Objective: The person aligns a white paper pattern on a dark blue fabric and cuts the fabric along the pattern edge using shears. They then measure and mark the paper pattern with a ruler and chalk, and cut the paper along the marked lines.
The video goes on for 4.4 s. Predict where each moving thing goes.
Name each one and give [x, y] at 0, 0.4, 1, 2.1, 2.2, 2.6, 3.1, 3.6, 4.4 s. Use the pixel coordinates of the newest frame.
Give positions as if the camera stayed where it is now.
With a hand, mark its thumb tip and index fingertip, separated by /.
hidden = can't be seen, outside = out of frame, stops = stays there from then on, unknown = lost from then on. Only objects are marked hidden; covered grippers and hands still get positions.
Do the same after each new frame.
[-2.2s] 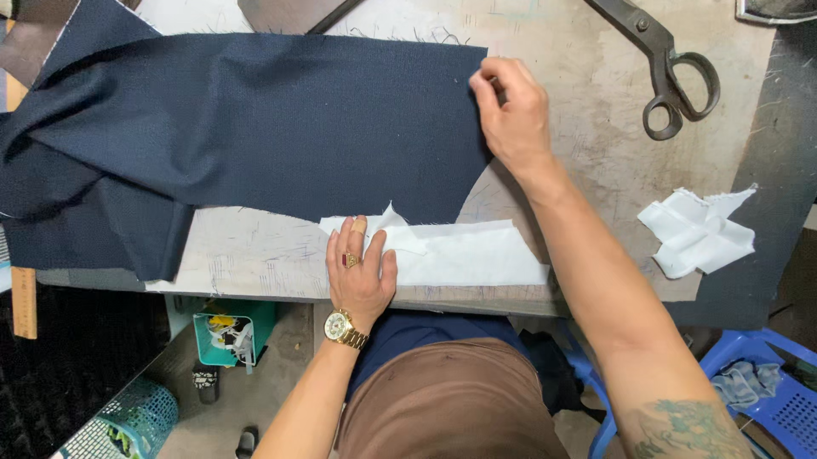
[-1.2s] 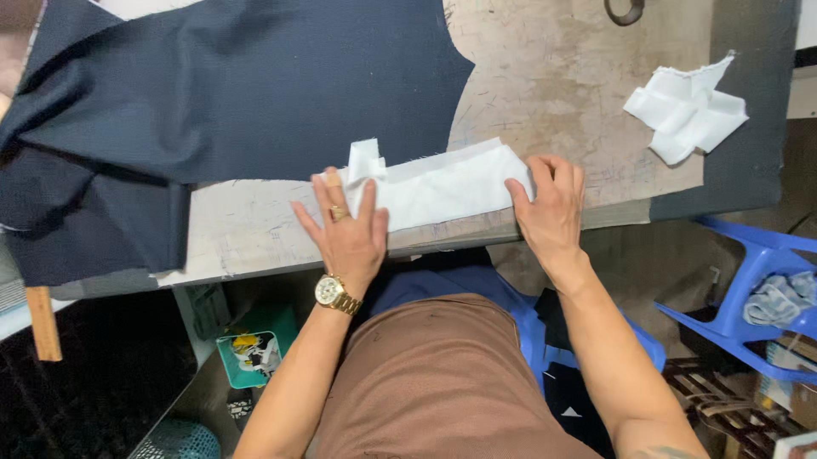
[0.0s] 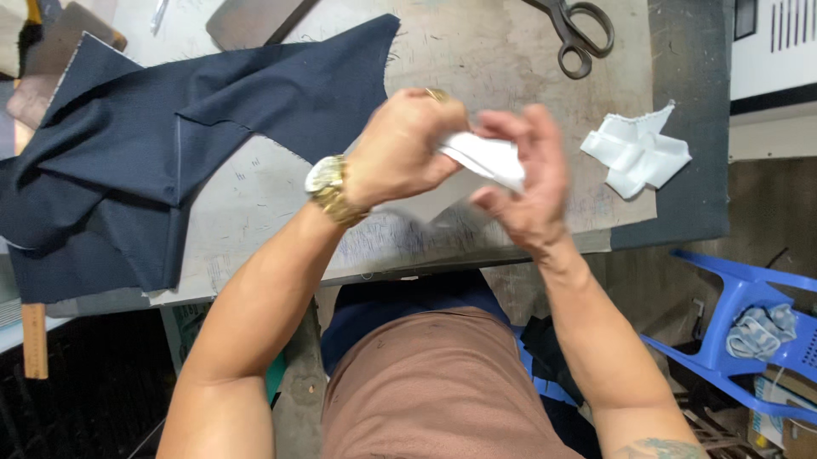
long white pattern piece: [483, 156] [436, 184] [435, 195] [424, 195] [424, 196] [426, 195] [427, 197] [429, 197] [457, 213]
left hand: [470, 164]/[457, 153] [356, 169]/[353, 174] [365, 205]/[360, 221] [363, 209]/[359, 221] [364, 210]/[361, 221] [380, 209]/[379, 196] [347, 214]/[345, 189] [364, 214]/[363, 196] [325, 159]/[332, 160]
right hand: [478, 187]/[525, 114] [489, 172]/[487, 147] [503, 168]/[512, 149] [522, 184]/[532, 167] [519, 190]/[530, 169] [462, 194]/[460, 186] [492, 182]/[487, 175] [496, 175]/[493, 173] [372, 75]/[371, 83]

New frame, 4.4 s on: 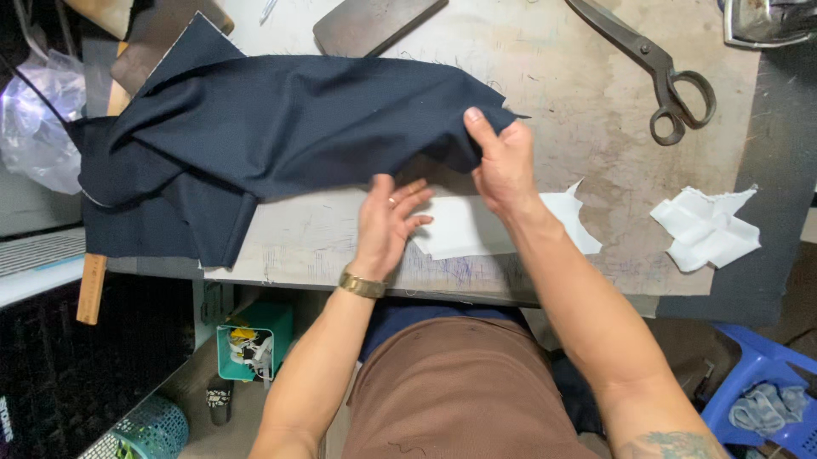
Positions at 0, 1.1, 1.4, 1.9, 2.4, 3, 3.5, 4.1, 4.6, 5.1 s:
dark blue fabric panel: [300, 125] [359, 159] [357, 162] [362, 165] [359, 166] [385, 168] [385, 169] [383, 173] [417, 166] [482, 174]
long white pattern piece: [470, 227] [470, 227] [470, 227] [470, 227] [470, 227] [470, 227] [531, 248] [517, 247] [519, 245] [542, 252]
large metal tailor's shears: [657, 66] [657, 66] [657, 66] [657, 66] [657, 66] [657, 66] [657, 66] [657, 66] [657, 66] [671, 114]
left hand: [402, 182]/[405, 181] [345, 221]/[347, 226] [349, 227]/[351, 233] [351, 227]/[354, 234] [356, 235]/[359, 241] [379, 237]/[378, 251] [374, 238]/[375, 252] [391, 237]/[396, 252] [404, 189]/[409, 172] [549, 201]/[573, 188]
right hand: [467, 112]/[463, 117] [561, 199]/[579, 202] [561, 195]/[574, 195] [563, 200]/[579, 198] [586, 202]/[601, 184] [607, 210]/[613, 200] [581, 216]/[590, 199] [582, 217]/[589, 200] [584, 216]/[592, 200] [696, 119]/[703, 83]

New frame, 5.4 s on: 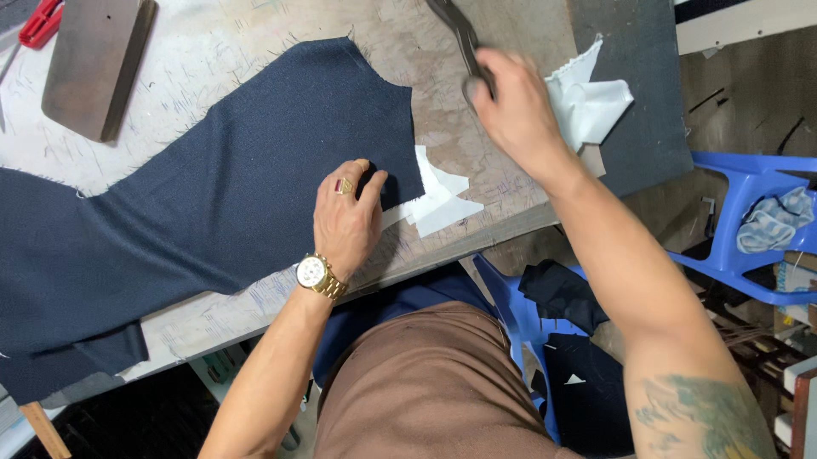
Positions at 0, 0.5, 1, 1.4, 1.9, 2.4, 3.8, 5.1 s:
large metal tailor's shears: [470, 51] [483, 337] [460, 294] [453, 286] [450, 277] [445, 267] [549, 311] [523, 152]
left hand: [369, 193]/[381, 172] [390, 223]/[392, 201] [393, 221]/[394, 197] [393, 219]/[393, 196] [395, 217]/[393, 191] [393, 218]/[393, 192] [388, 227]/[393, 205] [417, 217]/[372, 228]
right hand: [486, 79]/[476, 61] [480, 378]/[482, 380] [446, 330]/[447, 320] [436, 320]/[445, 328] [435, 309]/[446, 299] [426, 299]/[439, 291] [553, 333]/[513, 321] [572, 171]/[554, 158]

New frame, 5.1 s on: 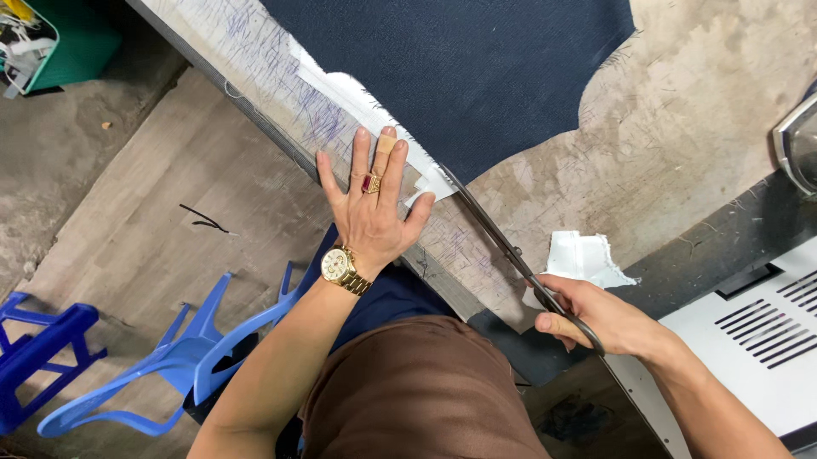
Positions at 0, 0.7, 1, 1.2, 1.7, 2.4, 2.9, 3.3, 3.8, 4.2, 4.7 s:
large metal tailor's shears: [517, 259] [513, 249] [513, 239] [501, 227] [500, 219] [481, 196] [477, 183] [478, 178] [494, 151] [503, 143] [521, 123]
left hand: [431, 191]/[402, 143] [431, 190]/[402, 142] [423, 178]/[388, 134] [424, 177]/[387, 133] [406, 165]/[368, 121] [395, 140]/[350, 96] [393, 137]/[351, 91] unknown
right hand: [533, 321]/[525, 291] [523, 312]/[521, 282] [525, 305]/[519, 276] [515, 289]/[510, 259] [517, 284]/[516, 268] [493, 258]/[498, 243] [491, 245]/[495, 233] [488, 239]/[502, 229] [524, 213]/[552, 207] [532, 207]/[562, 201] [559, 172]/[583, 172]

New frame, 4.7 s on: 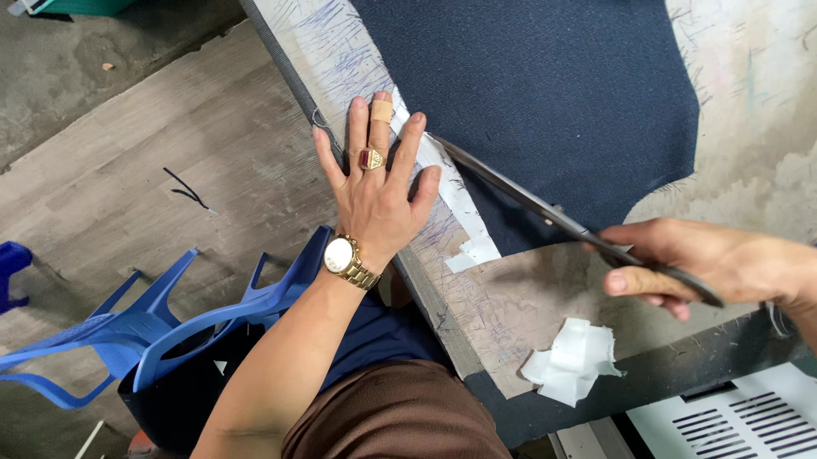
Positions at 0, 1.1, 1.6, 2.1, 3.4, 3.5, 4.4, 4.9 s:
large metal tailor's shears: [571, 226] [577, 296] [384, 332] [267, 208] [246, 92] [258, 94] [263, 55] [272, 33]
left hand: [431, 161]/[420, 115] [425, 151]/[437, 109] [444, 96]/[463, 112] [454, 84]/[462, 99] [439, 85]/[444, 99] stops
right hand: [600, 284]/[616, 286] [592, 376]/[584, 368] [346, 388]/[349, 351] [199, 229]/[198, 218] [166, 58]/[171, 45] [176, 56]/[187, 48] outside outside

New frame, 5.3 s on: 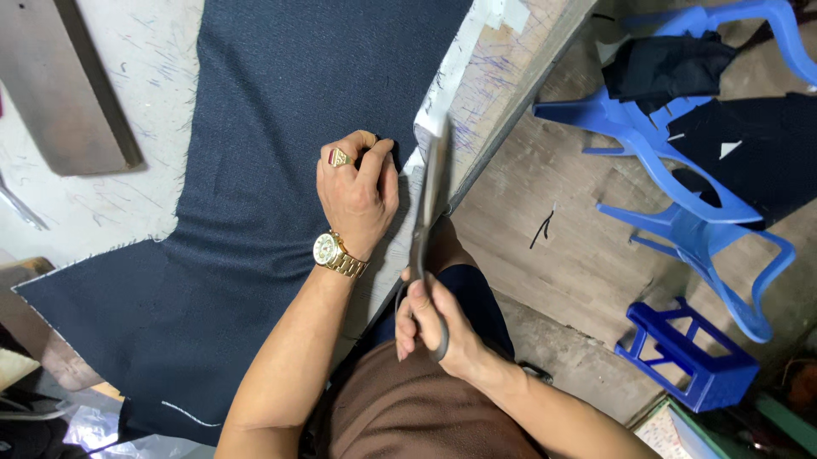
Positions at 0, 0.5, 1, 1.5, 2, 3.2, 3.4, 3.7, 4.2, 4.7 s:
long white pattern piece: [451, 74] [451, 74] [451, 74] [451, 74] [439, 67] [429, 100] [428, 108] [434, 88] [433, 87] [434, 94]
large metal tailor's shears: [423, 249] [480, 264] [467, 287] [564, 225] outside outside outside outside outside outside
left hand: [382, 152]/[388, 143] [402, 159]/[396, 150] [412, 171]/[399, 134] [442, 159]/[435, 139] [508, 20]/[486, 4] [500, 64]/[501, 66] [494, 75]/[486, 90] [445, 85]/[427, 95] [453, 55]/[427, 77] [448, 81]/[426, 88]
right hand: [410, 286]/[397, 285] [481, 307]/[471, 304] [489, 337]/[462, 320] [583, 279]/[541, 273] outside outside outside outside outside outside

